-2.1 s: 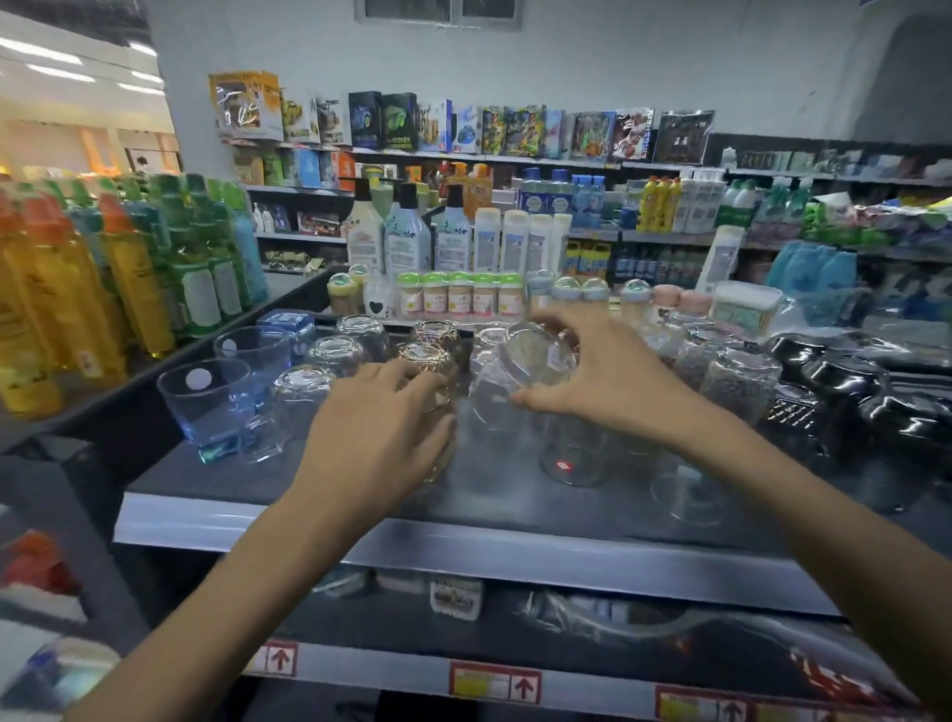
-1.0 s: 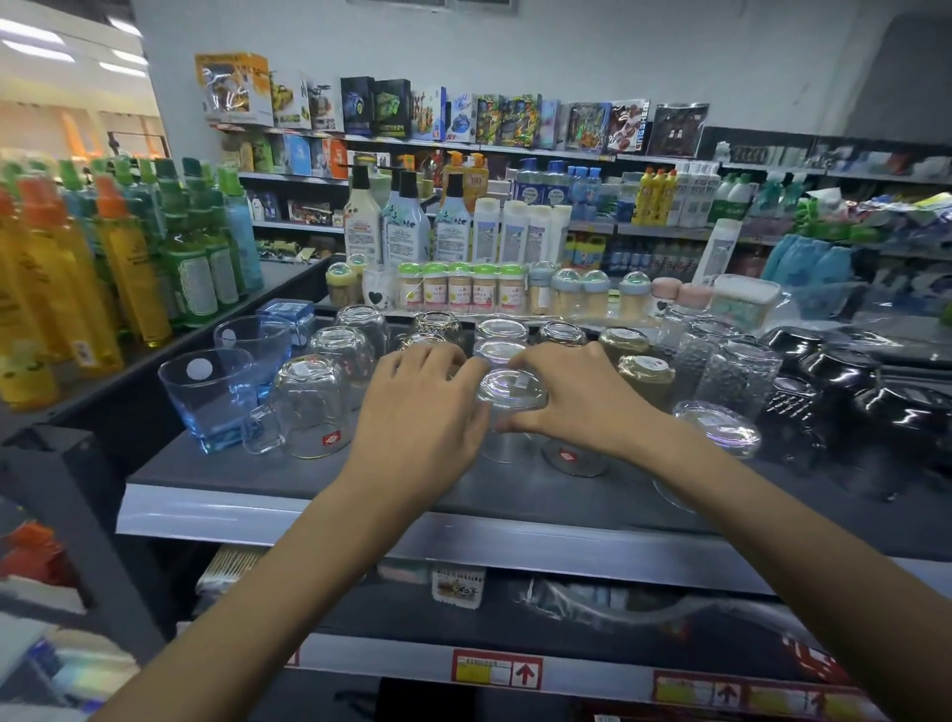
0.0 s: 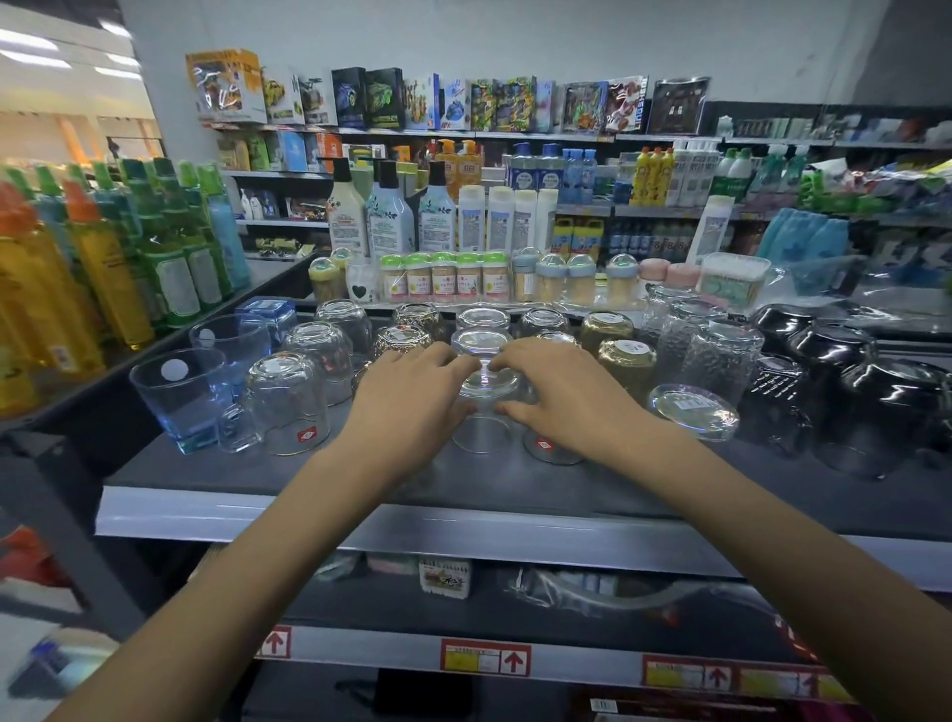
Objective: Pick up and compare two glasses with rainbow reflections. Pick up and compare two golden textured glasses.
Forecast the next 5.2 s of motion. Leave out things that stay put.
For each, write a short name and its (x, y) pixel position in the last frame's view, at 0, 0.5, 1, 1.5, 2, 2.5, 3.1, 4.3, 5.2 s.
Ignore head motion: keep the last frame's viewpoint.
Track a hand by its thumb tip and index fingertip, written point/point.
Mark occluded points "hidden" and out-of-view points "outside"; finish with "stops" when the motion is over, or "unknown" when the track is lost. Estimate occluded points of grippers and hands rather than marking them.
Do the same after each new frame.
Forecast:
iridescent clear glass with barcode: (687, 424) (687, 424) (687, 424) (692, 434) (693, 447) (501, 447) (488, 446) stops
left hand: (481, 392)/(476, 351) (479, 403)/(477, 365) (610, 459)/(606, 419) (710, 463)/(648, 387) (675, 494)/(645, 404) (490, 493)/(462, 418) (475, 468)/(446, 409) (471, 466)/(444, 396) (396, 453)/(389, 379)
right hand: (495, 409)/(492, 369) (492, 410)/(491, 372) (687, 430)/(686, 395) (713, 447)/(718, 396) (691, 499)/(727, 416) (489, 495)/(530, 412) (477, 462)/(512, 400) (482, 470)/(511, 400) (407, 469)/(406, 410)

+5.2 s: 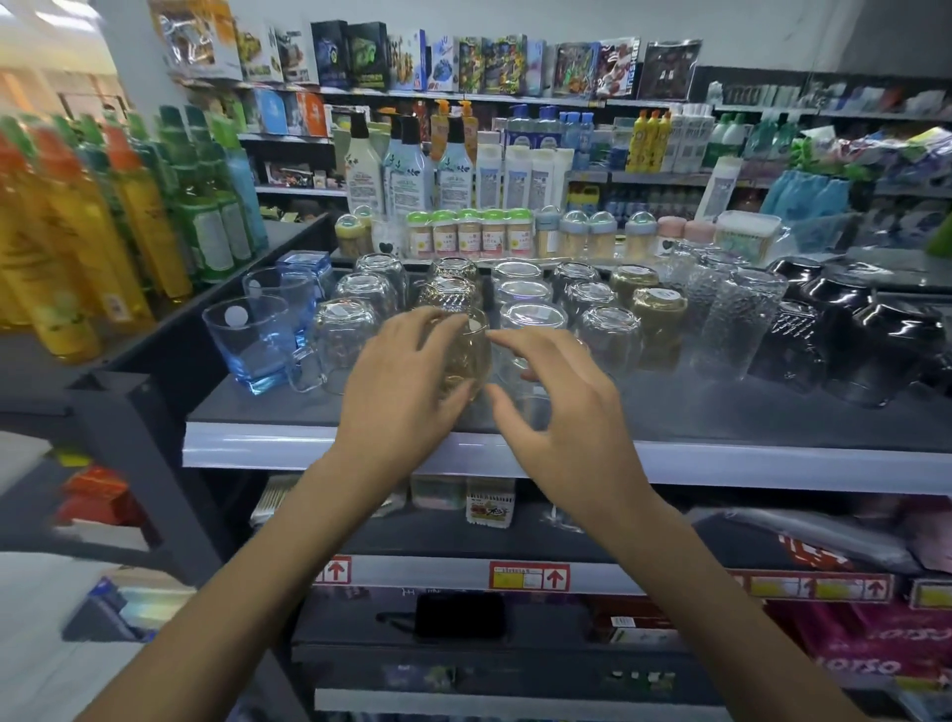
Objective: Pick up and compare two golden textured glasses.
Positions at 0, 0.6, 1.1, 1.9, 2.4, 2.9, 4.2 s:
golden textured glass mug: (458, 354) (427, 354) (430, 328) (539, 209) (512, 159) (525, 196) hidden
golden textured glass mug: (449, 295) (449, 295) (451, 301) (453, 312) (452, 325) (454, 323) hidden
left hand: (468, 384)/(458, 317) (432, 378)/(410, 360) (375, 337)/(392, 352) (461, 313)/(454, 267) (451, 314)/(473, 285) (479, 308)/(450, 293) unknown
right hand: (497, 388)/(495, 335) (456, 385)/(468, 329) (425, 361)/(467, 262) (525, 217)/(559, 141) (513, 154)/(530, 104) (529, 181)/(519, 145) unknown

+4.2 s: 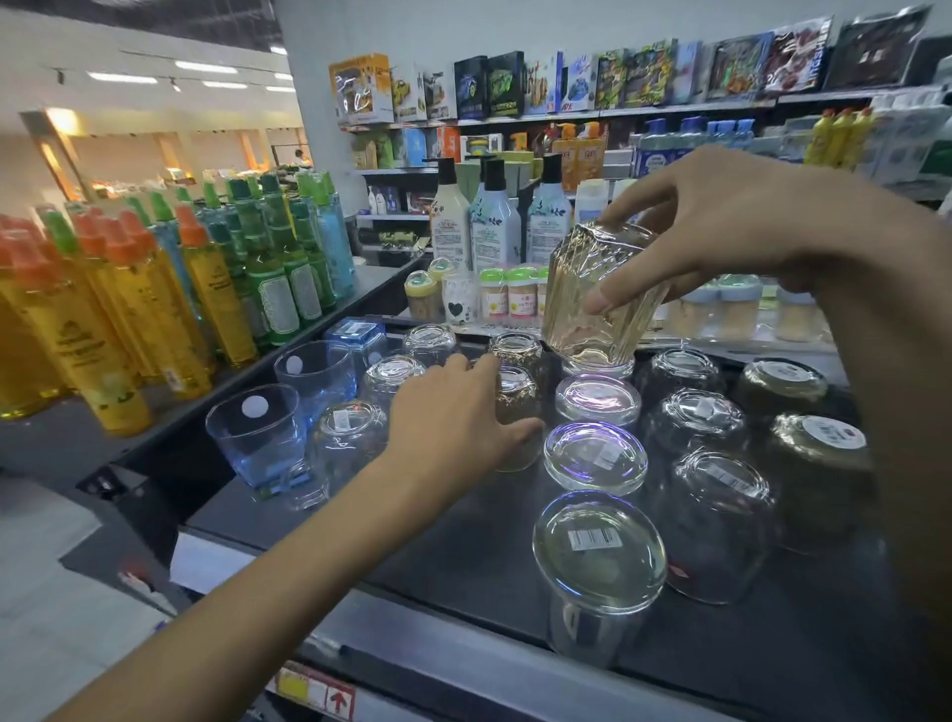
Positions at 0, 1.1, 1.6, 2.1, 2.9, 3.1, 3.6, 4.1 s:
golden textured glass mug: hidden (604, 302) (568, 290) (375, 421) (373, 508) (384, 485) (463, 458) (469, 485)
golden textured glass mug: hidden (506, 415) (485, 403) stops

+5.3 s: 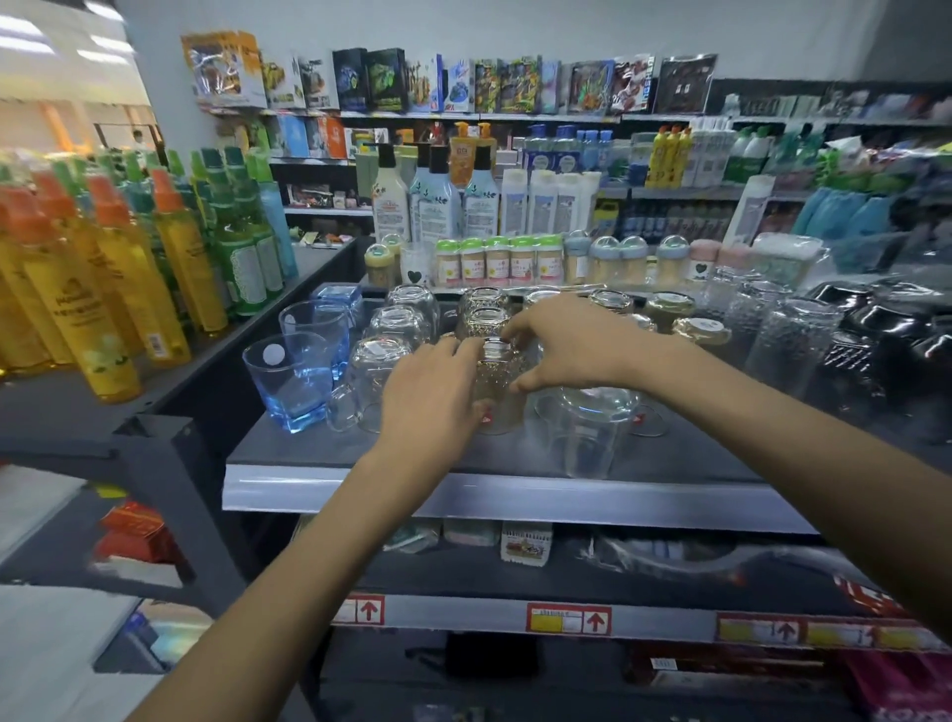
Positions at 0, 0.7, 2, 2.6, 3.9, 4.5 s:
left hand: (491, 396)/(473, 338) (512, 388)/(481, 344) (492, 387)/(466, 340) (504, 392)/(472, 330) (490, 438)/(475, 418) (473, 439)/(465, 429)
right hand: (509, 387)/(503, 333) (494, 322)/(491, 304) (506, 380)/(504, 332) (508, 387)/(503, 323) (490, 393)/(487, 326) (494, 400)/(486, 331)

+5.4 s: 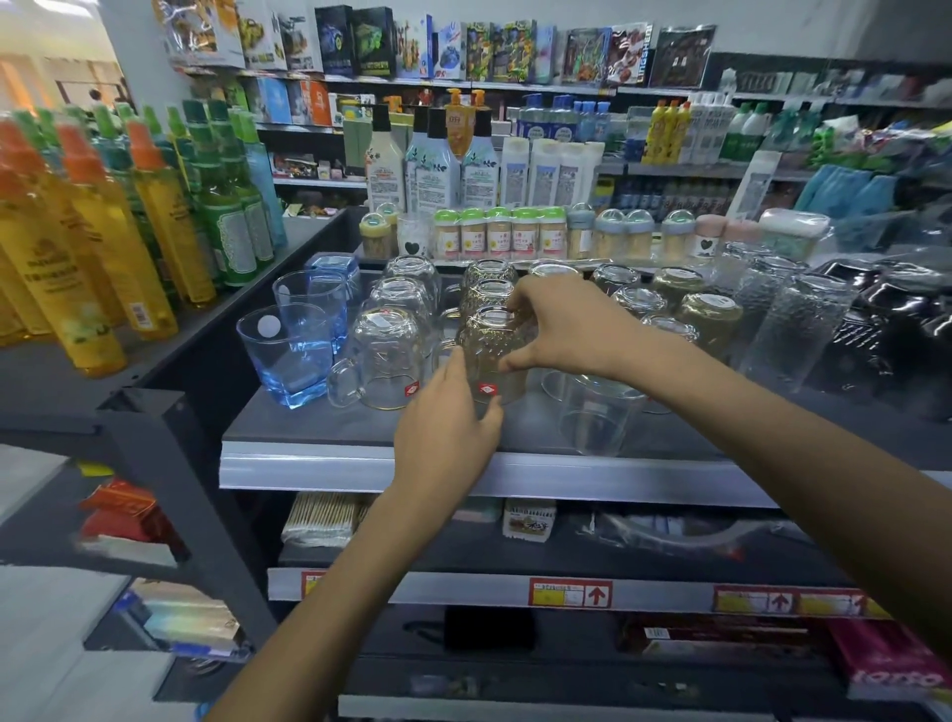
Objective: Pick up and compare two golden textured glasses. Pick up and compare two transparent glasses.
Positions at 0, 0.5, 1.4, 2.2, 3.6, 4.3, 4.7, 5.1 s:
clear glass mug: (400, 298) (400, 298) (400, 298) (396, 299) (401, 181) (425, 196) (429, 211) (430, 211)
clear glass mug: (411, 269) (411, 269) (411, 269) (411, 269) (411, 269) (400, 282) (397, 278) (390, 275)
left hand: (495, 393)/(471, 356) (496, 372)/(458, 320) (487, 377)/(473, 326) (400, 378)/(389, 320) (345, 271)/(341, 259) (422, 290)/(406, 266) (413, 290)/(406, 268) (412, 287)/(407, 256)
right hand: (493, 372)/(513, 310) (502, 366)/(496, 299) (502, 359)/(491, 303) (381, 283)/(394, 263) (349, 147)/(397, 103) (382, 169)/(433, 160) (391, 181)/(437, 179) (394, 184)/(441, 183)

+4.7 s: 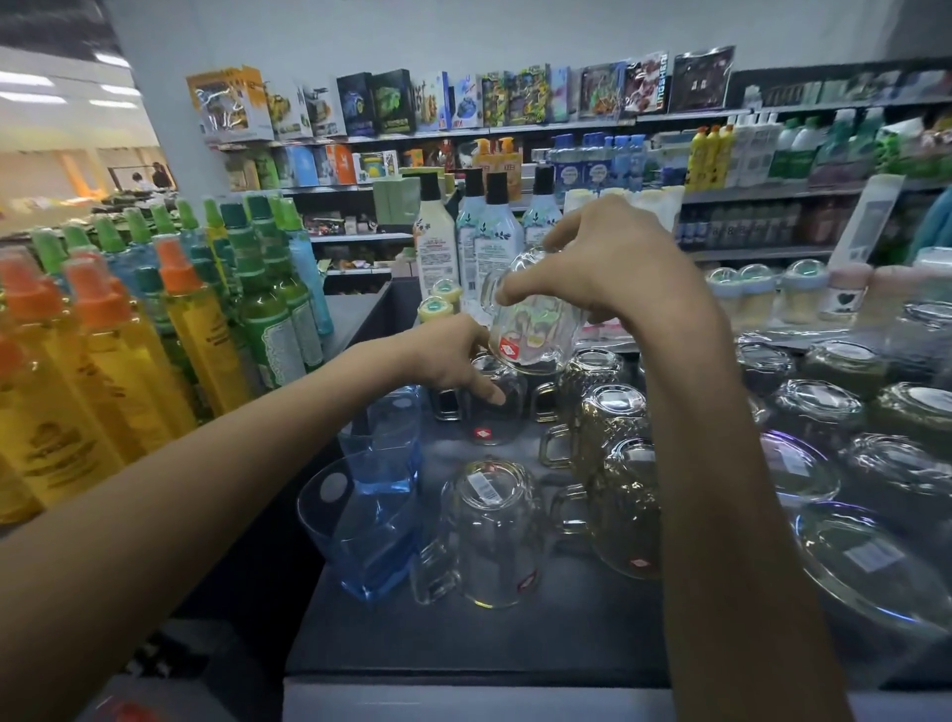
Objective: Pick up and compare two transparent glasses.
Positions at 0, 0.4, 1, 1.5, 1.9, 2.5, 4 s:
clear glass mug: (534, 316) (536, 316) (536, 313) (491, 389) (488, 415) (488, 424) (489, 428)
left hand: (501, 400)/(486, 367) (499, 395)/(483, 350) (472, 373)/(460, 323) (453, 402)/(454, 355) (444, 418)/(442, 412) (453, 428)/(452, 411) (431, 385)/(439, 370)
right hand: (491, 290)/(543, 275) (495, 292)/(548, 280) (489, 297)/(552, 269) (470, 399)/(485, 322) (473, 441)/(479, 365) (472, 455)/(495, 391) (510, 450)/(514, 371)

